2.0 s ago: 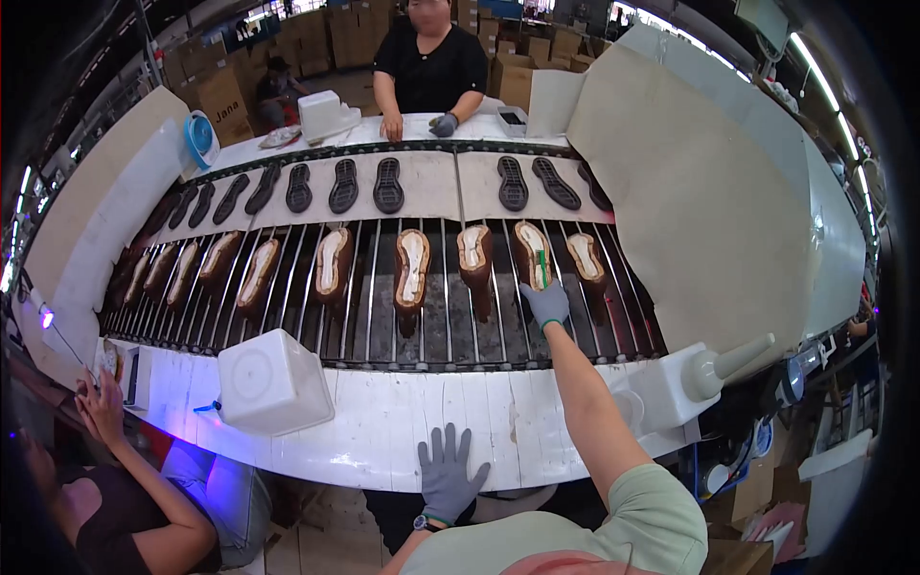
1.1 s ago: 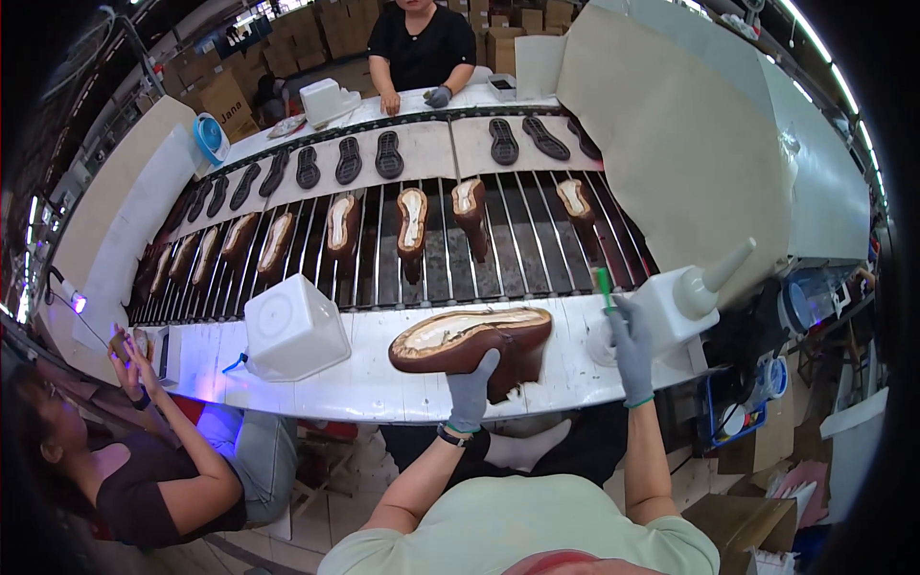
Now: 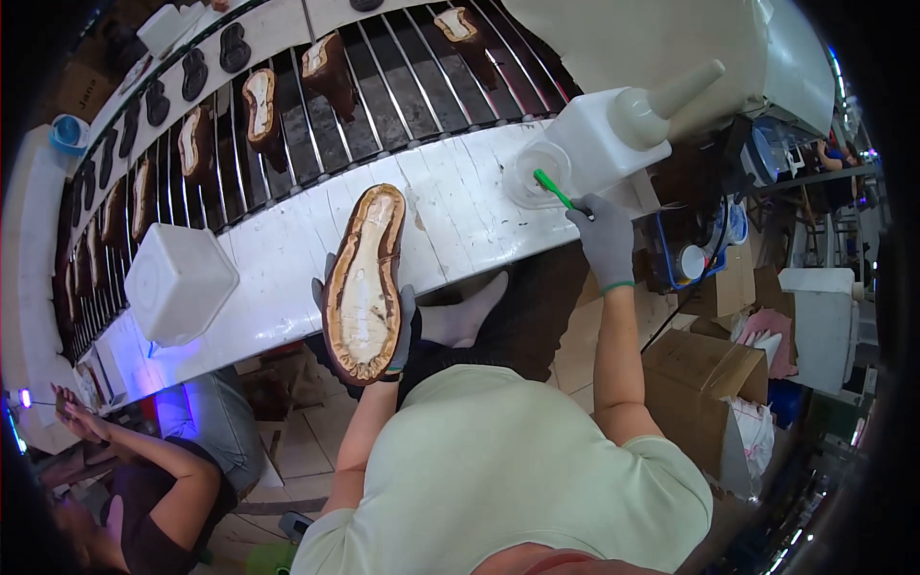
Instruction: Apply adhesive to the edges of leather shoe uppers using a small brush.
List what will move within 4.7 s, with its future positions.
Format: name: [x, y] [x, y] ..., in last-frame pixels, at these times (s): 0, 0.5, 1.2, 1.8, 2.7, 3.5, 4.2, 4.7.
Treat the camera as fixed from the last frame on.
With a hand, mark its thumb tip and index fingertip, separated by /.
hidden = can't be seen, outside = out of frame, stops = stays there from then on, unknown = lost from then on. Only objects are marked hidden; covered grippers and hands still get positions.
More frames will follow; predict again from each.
small green brush: [555, 191] [548, 186] [472, 250] [448, 259] [450, 228] [448, 293] [431, 323] [404, 261]
brown leather boot upper: [365, 285] [382, 285] [415, 280] [414, 281] [412, 277] [407, 282] [411, 298] [405, 264]
left hand: [396, 287]/[354, 267] [422, 294]/[375, 263] [392, 296]/[413, 263] [450, 281]/[394, 268] [459, 282]/[400, 272] [453, 284]/[391, 270] [454, 311]/[414, 253] [417, 315]/[422, 237]
right hand: [570, 211]/[578, 205] [566, 203]/[574, 197] [504, 263]/[487, 252] [479, 275]/[468, 260] [480, 236]/[479, 237] [479, 293]/[466, 280] [467, 308]/[441, 296] [454, 237]/[426, 225]

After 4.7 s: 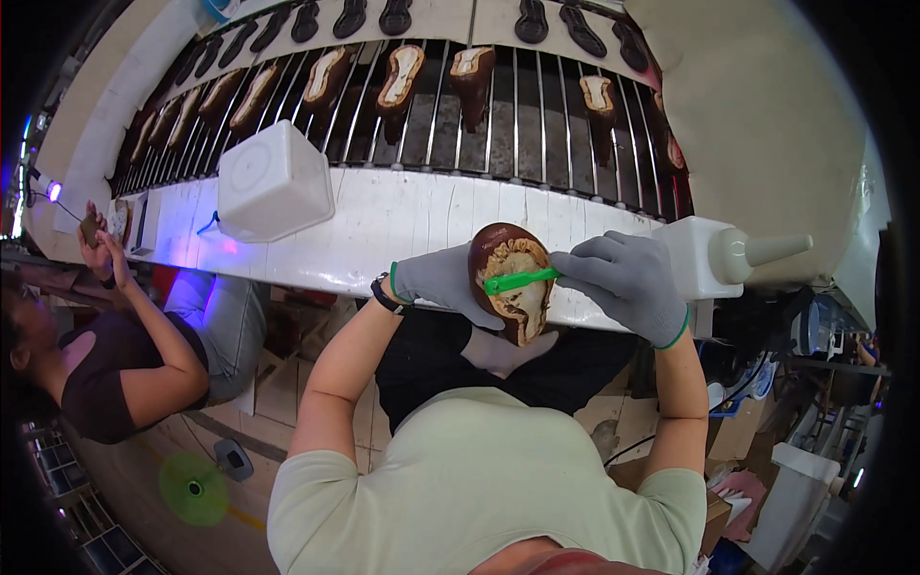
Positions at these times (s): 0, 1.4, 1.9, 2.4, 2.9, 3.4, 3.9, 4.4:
small green brush: [522, 279] [634, 278] [578, 298] [576, 266] [573, 206] [571, 256] [564, 296] [570, 319]
brown leather boot upper: [512, 282] hidden [519, 273] [537, 274] [541, 280] [530, 278] [521, 269] [520, 266]
right hand: [570, 281]/[556, 261] [645, 300]/[633, 300] [610, 314]/[600, 291] [608, 291]/[602, 266] [602, 241]/[600, 219] [609, 270]/[596, 248] [600, 306]/[588, 289] [605, 320]/[590, 303]

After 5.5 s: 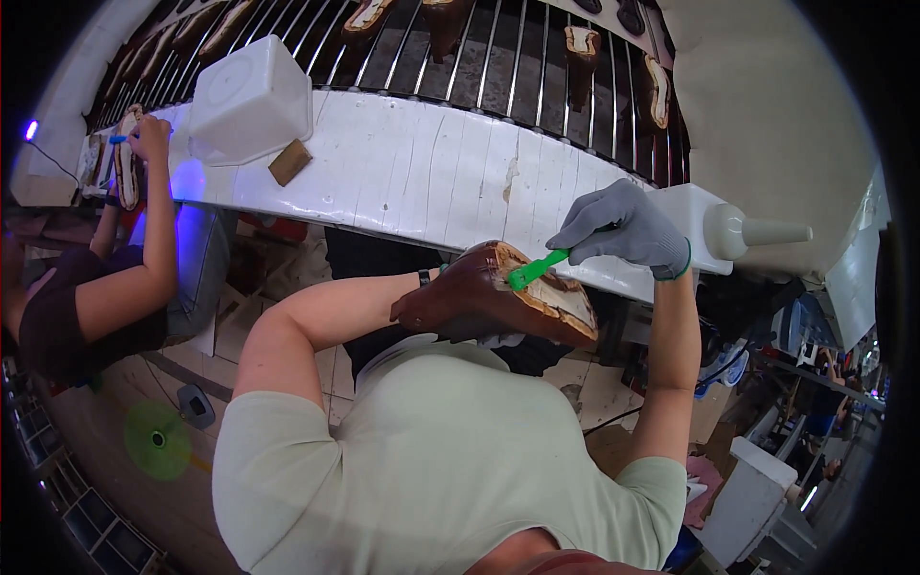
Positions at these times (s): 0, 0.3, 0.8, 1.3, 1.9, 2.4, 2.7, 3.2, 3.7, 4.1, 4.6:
small green brush: [539, 267] [546, 290] [550, 191] [543, 194] [607, 179] [536, 165] [512, 182] [492, 228] [518, 246] [572, 221] [577, 224]
brown leather boot upper: [499, 295] [491, 302] [495, 257] [488, 209] [463, 172] [441, 223] [448, 228] [455, 230] [408, 200] [447, 182] [465, 174]
left hand: [541, 328]/[552, 305] [538, 316]/[557, 286] [515, 204]/[533, 213] [474, 159]/[485, 154] [437, 146]/[435, 136] [430, 233]/[426, 207] [455, 233]/[430, 204] [459, 244]/[436, 215] [442, 209]/[416, 168] [451, 166]/[440, 140] [446, 241]/[450, 153]
right hand: [574, 267]/[559, 243] [583, 278]/[565, 257] [592, 224]/[584, 203] [579, 218]/[571, 198] [614, 229]/[601, 219] [547, 196]/[544, 184] [532, 208]/[528, 198] [515, 249]/[509, 236] [536, 271]/[528, 252] [575, 252]/[563, 245] [571, 242]/[560, 226]

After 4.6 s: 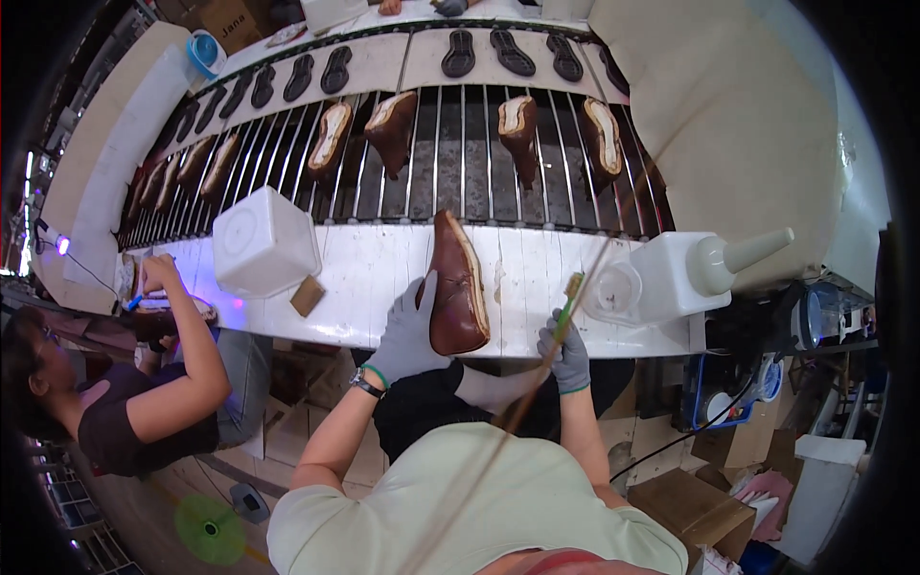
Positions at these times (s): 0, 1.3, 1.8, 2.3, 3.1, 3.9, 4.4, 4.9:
small green brush: [568, 306] [558, 307] [560, 309] [555, 304] [572, 203] [625, 134] [641, 200] [515, 284]
brown leather boot upper: [457, 285] [448, 131] stops
brown leather boot upper: [602, 139] [602, 139] [602, 139] [602, 139] [602, 139] [601, 141] [543, 214] [483, 309]
left hand: [450, 349]/[435, 274] [508, 489]/[609, 432] [554, 397]/[609, 413] [400, 310]/[411, 290] [426, 312]/[432, 298] [423, 314]/[429, 299] [500, 280]/[494, 241] [434, 285]/[467, 264]
right hand: [565, 325]/[553, 312] [562, 322]/[545, 315] [564, 326]/[548, 320] [559, 324]/[543, 314] [572, 228]/[572, 222] [599, 152]/[624, 166] [590, 241]/[596, 212] [523, 318]/[535, 309]

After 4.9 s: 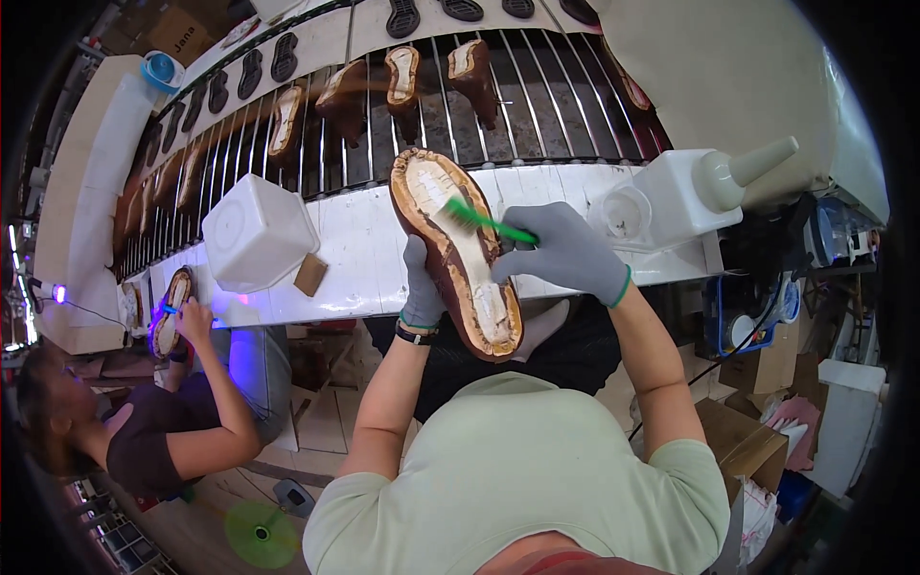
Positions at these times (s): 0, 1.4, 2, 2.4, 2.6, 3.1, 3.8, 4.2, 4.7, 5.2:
small green brush: [489, 223] [629, 226] [558, 287] [527, 308] [537, 281] [546, 221] [549, 214] [541, 290] [534, 267] [527, 310]
brown leather boot upper: [457, 254] [451, 287] [506, 293] [508, 294] [511, 290] [503, 280] stops
left hand: [406, 239]/[441, 212] [487, 305]/[454, 272] [520, 294]/[491, 266] [521, 303]/[490, 277] [525, 299]/[493, 275] [534, 297]/[492, 275] [536, 296]/[496, 283] [533, 297]/[493, 280] [530, 296]/[490, 271] [511, 294]/[494, 258]
right hand: [503, 257]/[516, 246] [642, 246]/[643, 248] [584, 299]/[576, 283] [553, 323]/[549, 299] [559, 299]/[555, 282] [565, 242]/[566, 235] [573, 233]/[573, 233] [568, 303]/[561, 292] [561, 290]/[558, 275] [558, 321]/[556, 315]

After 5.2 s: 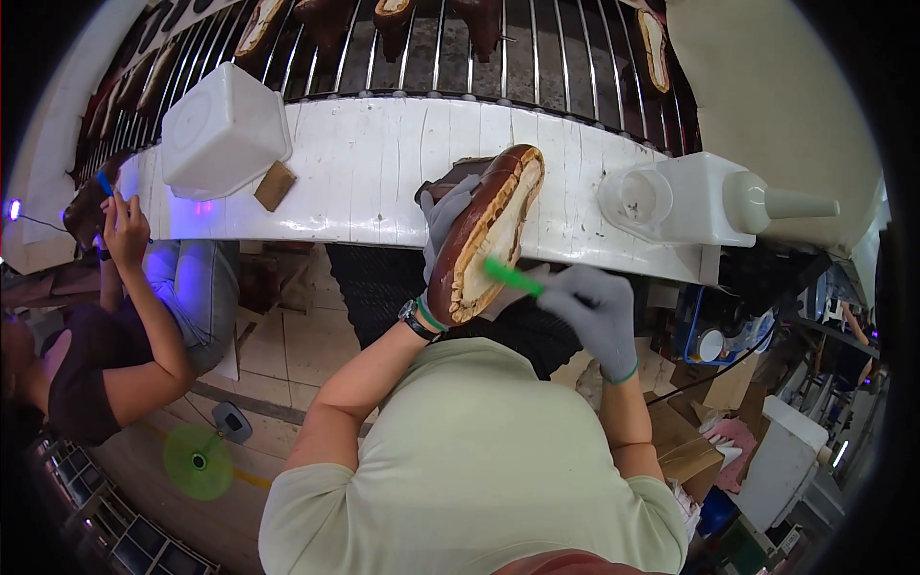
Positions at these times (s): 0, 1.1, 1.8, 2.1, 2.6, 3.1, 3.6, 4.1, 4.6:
small green brush: [513, 277] [524, 222] [532, 221] [546, 185] [647, 217] [633, 213] [566, 261] [573, 153] [581, 76]
brown leather boot upper: [484, 234] [496, 230] [506, 221] [508, 218] [430, 160] [412, 206] [499, 209] [515, 214] [513, 201]
left hand: [493, 252]/[482, 208] [489, 279]/[511, 202] [484, 277]/[511, 206] [483, 273]/[517, 200] [420, 194]/[424, 153] [374, 178]/[427, 179] [465, 159]/[490, 159] [508, 190]/[507, 149] [522, 215]/[495, 135]
right hand: [547, 298]/[546, 290] [576, 233]/[575, 204] [597, 239]/[599, 210] [609, 216]/[611, 188] [657, 242]/[660, 235] [645, 237]/[635, 237] [604, 280]/[600, 245] [613, 195]/[612, 161] [637, 123]/[630, 93]

